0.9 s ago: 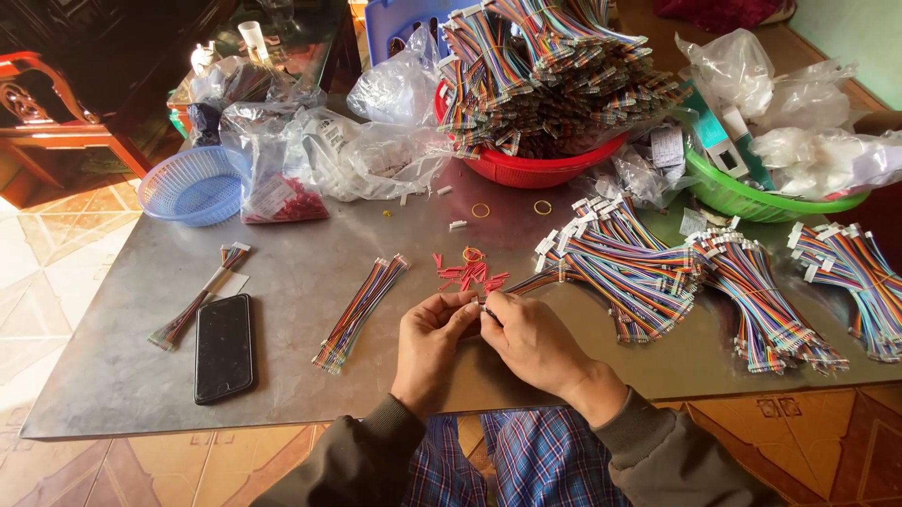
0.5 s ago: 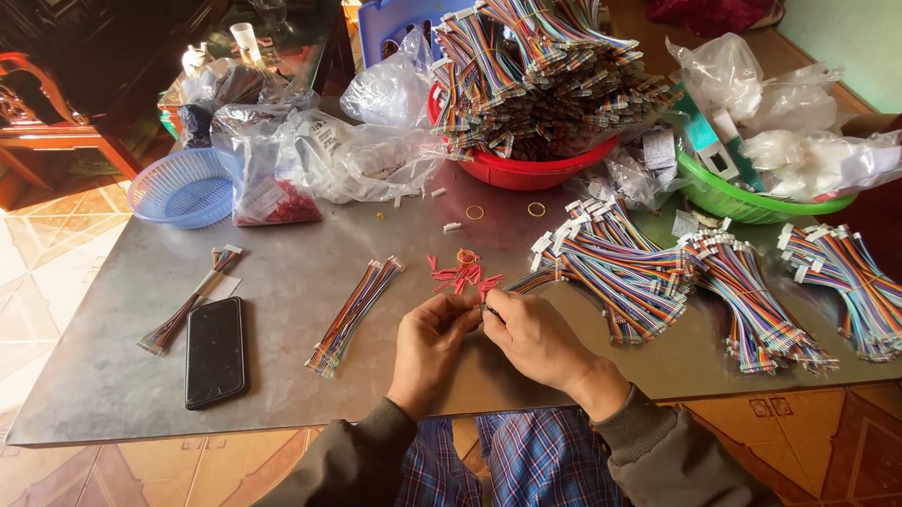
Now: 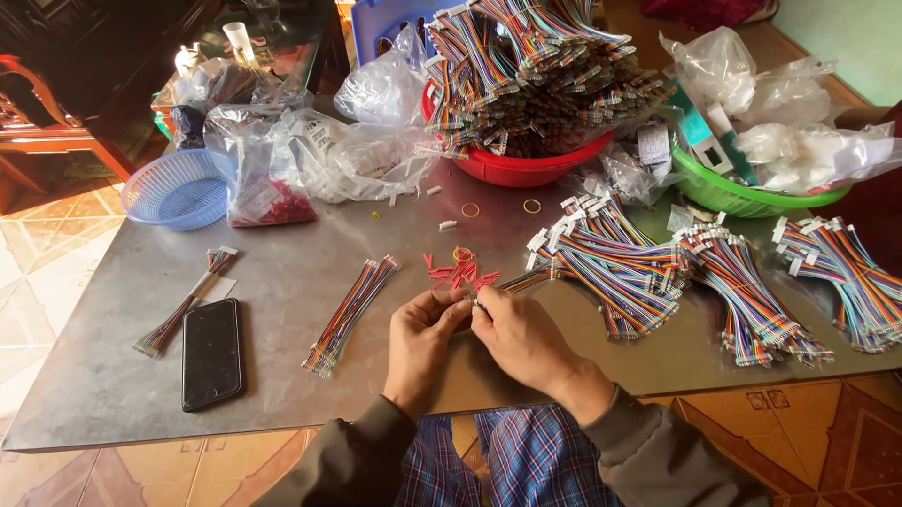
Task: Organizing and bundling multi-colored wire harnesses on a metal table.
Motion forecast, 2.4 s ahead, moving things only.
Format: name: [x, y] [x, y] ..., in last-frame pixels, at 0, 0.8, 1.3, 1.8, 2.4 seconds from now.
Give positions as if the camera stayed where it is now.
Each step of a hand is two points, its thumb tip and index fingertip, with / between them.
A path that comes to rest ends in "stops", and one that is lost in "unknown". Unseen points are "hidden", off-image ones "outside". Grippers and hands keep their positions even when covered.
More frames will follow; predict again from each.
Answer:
multi-colored wire harness: [519, 283] [440, 296] [393, 309] [343, 322] [343, 322]
multi-colored wire harness: hidden hidden hidden [480, 283] [468, 250]
left hand: [471, 304]/[472, 293] [448, 290]/[426, 251] [365, 300]/[355, 251] [461, 284]/[477, 278] [416, 275]/[422, 261]
right hand: [478, 309]/[490, 322] [457, 322]/[469, 329] [600, 258]/[602, 255] [518, 287]/[512, 278] [532, 271]/[530, 260]

